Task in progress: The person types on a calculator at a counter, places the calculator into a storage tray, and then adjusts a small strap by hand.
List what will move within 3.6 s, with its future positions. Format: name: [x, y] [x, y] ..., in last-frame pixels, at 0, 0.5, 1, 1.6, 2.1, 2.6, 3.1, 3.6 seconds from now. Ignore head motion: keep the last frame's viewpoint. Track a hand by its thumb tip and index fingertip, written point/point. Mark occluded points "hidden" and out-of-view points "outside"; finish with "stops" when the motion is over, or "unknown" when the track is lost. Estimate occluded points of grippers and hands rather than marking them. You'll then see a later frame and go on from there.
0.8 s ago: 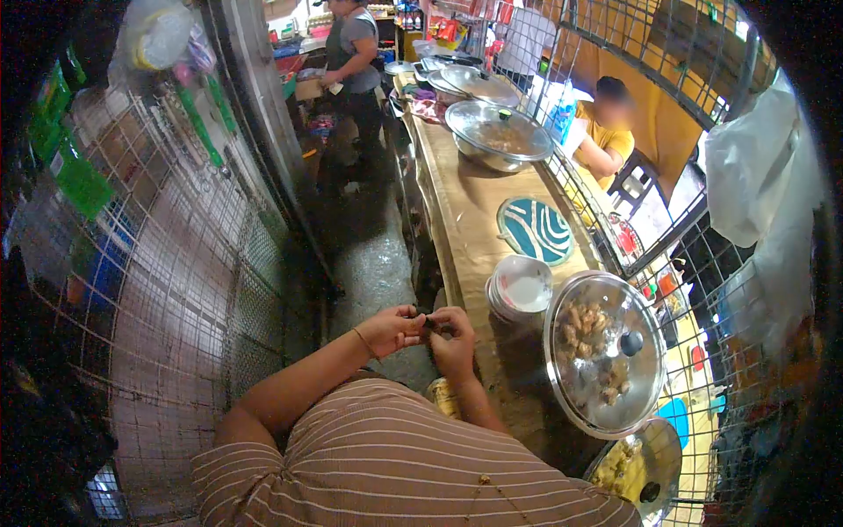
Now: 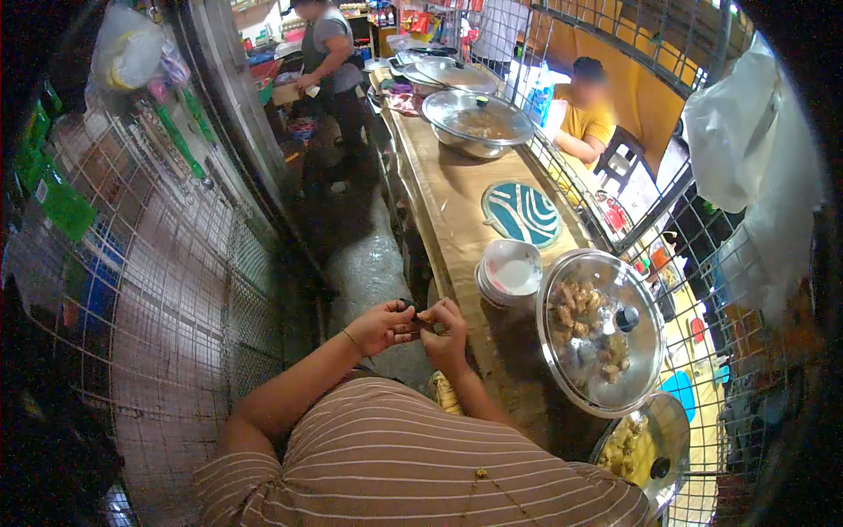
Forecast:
left hand: [410, 308]/[408, 307] [405, 302]/[403, 306] [393, 296]/[394, 300] [400, 302]/[400, 307] [396, 300]/[398, 304] [403, 306]/[407, 312] stops
right hand: [424, 326]/[426, 317] [417, 324]/[427, 321] [419, 315]/[427, 315] [417, 317]/[413, 306] [410, 323]/[410, 310] [425, 320]/[419, 309] stops

